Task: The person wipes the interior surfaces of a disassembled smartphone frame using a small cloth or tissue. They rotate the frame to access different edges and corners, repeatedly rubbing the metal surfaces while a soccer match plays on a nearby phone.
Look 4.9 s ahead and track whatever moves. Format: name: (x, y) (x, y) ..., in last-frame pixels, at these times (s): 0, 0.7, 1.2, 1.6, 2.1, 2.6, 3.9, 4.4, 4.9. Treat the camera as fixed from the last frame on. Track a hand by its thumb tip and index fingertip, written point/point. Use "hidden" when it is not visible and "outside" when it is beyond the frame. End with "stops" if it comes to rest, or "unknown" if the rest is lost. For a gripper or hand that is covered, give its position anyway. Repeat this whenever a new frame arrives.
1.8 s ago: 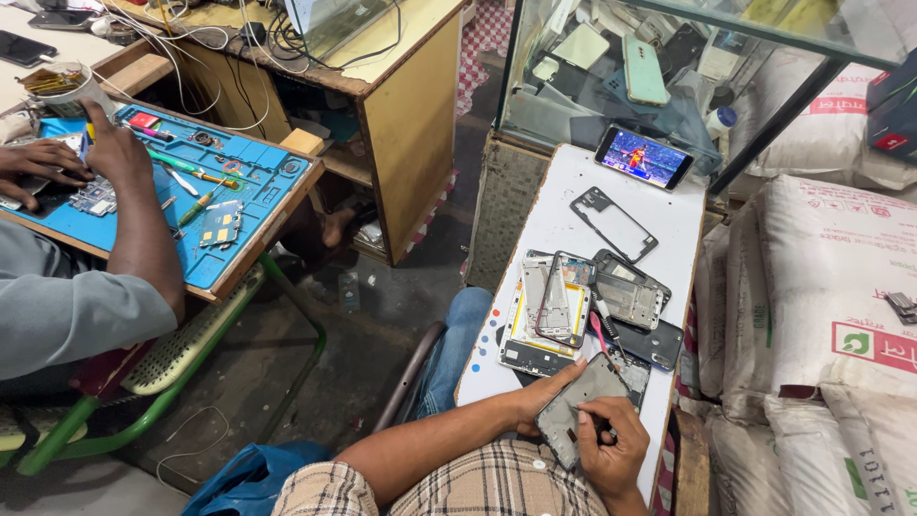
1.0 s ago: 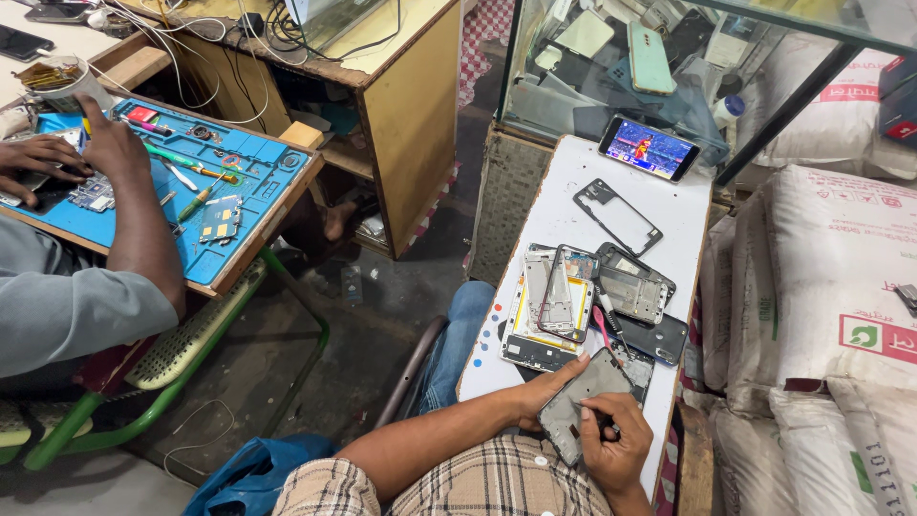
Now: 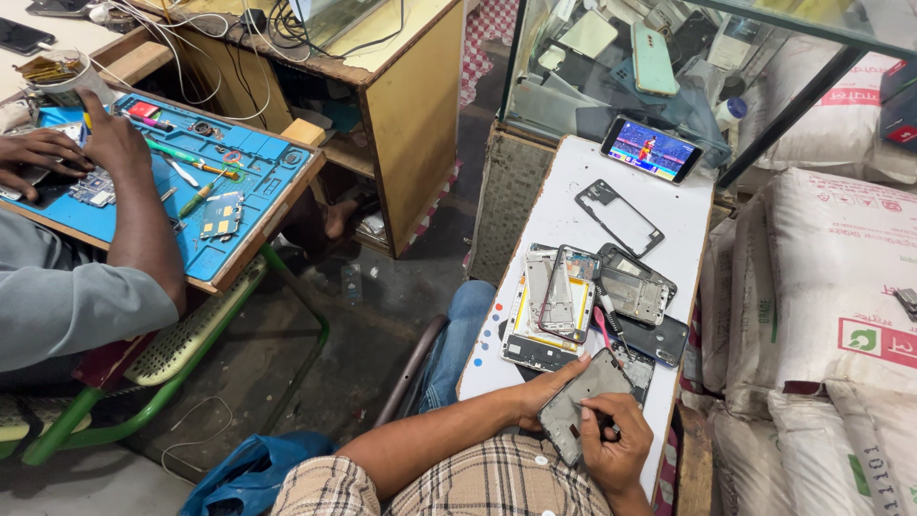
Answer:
grey metal smartphone frame: (582, 404) (582, 404) (582, 401) (582, 401) (582, 400) (580, 398) (533, 357) (571, 409) (593, 394)
left hand: (582, 357)/(606, 392) (583, 356)/(606, 393) (584, 353)/(606, 390) (583, 353)/(606, 389) (583, 352)/(606, 389) (583, 354)/(605, 391) (518, 317)/(557, 346) (578, 357)/(601, 387) (591, 351)/(613, 389)
right hand: (587, 408)/(587, 401) (586, 406)/(586, 400) (587, 406)/(589, 399) (586, 406)/(588, 399) (586, 406)/(588, 399) (584, 405)/(586, 399) (516, 389)/(516, 383) (589, 374)/(594, 366) (588, 392)/(594, 387)

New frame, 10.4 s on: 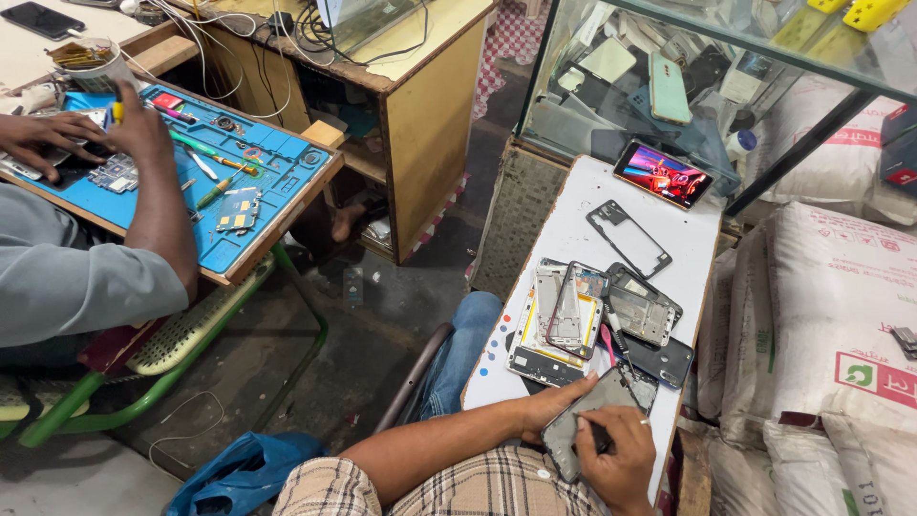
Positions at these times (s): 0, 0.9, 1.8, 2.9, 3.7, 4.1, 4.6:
grey metal smartphone frame: (585, 423) (582, 426) (595, 427) (591, 423) (592, 420) (590, 369) (592, 386)
left hand: (589, 372)/(612, 411) (586, 376)/(609, 411) (602, 378)/(635, 389) (592, 363)/(631, 380) (597, 374)/(620, 396) (588, 333)/(626, 341) (587, 357)/(620, 365)
right hand: (582, 420)/(587, 415) (595, 401)/(601, 396) (635, 390)/(641, 384) (585, 415)/(589, 407) (582, 425)/(580, 410) (554, 388)/(554, 379) (558, 407)/(559, 399)

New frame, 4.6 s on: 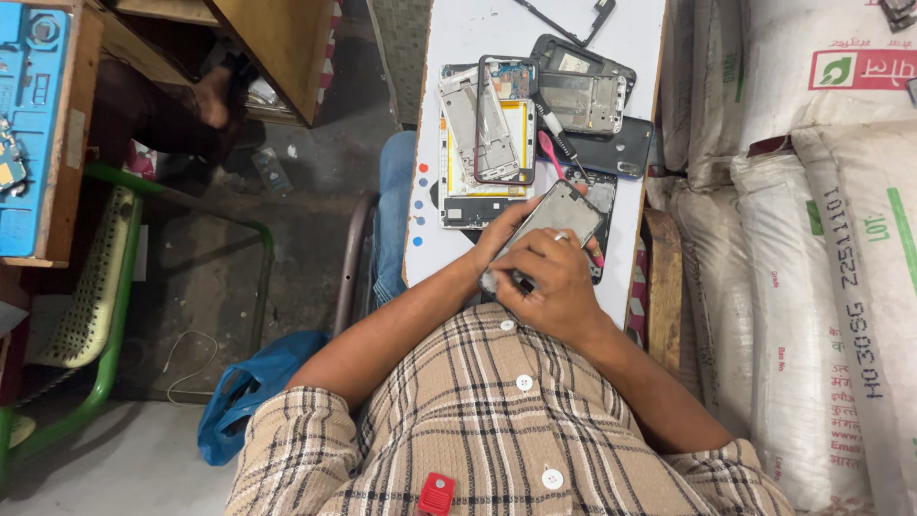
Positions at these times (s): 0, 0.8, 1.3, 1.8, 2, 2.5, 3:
grey metal smartphone frame: (546, 236) (549, 270) (552, 263) (552, 277) (558, 272) (562, 278) (573, 282)
left hand: (533, 205)/(574, 203) (553, 234)/(586, 243) (553, 229)/(586, 234) (557, 224)/(579, 242) (558, 225)/(590, 249) (561, 223)/(594, 234) (561, 236)/(582, 211)
right hand: (502, 278)/(502, 269) (498, 311)/(494, 300) (503, 307)/(502, 295) (562, 242)/(565, 229) (584, 220)/(587, 208) (579, 217)/(586, 204) (577, 215)/(583, 204)

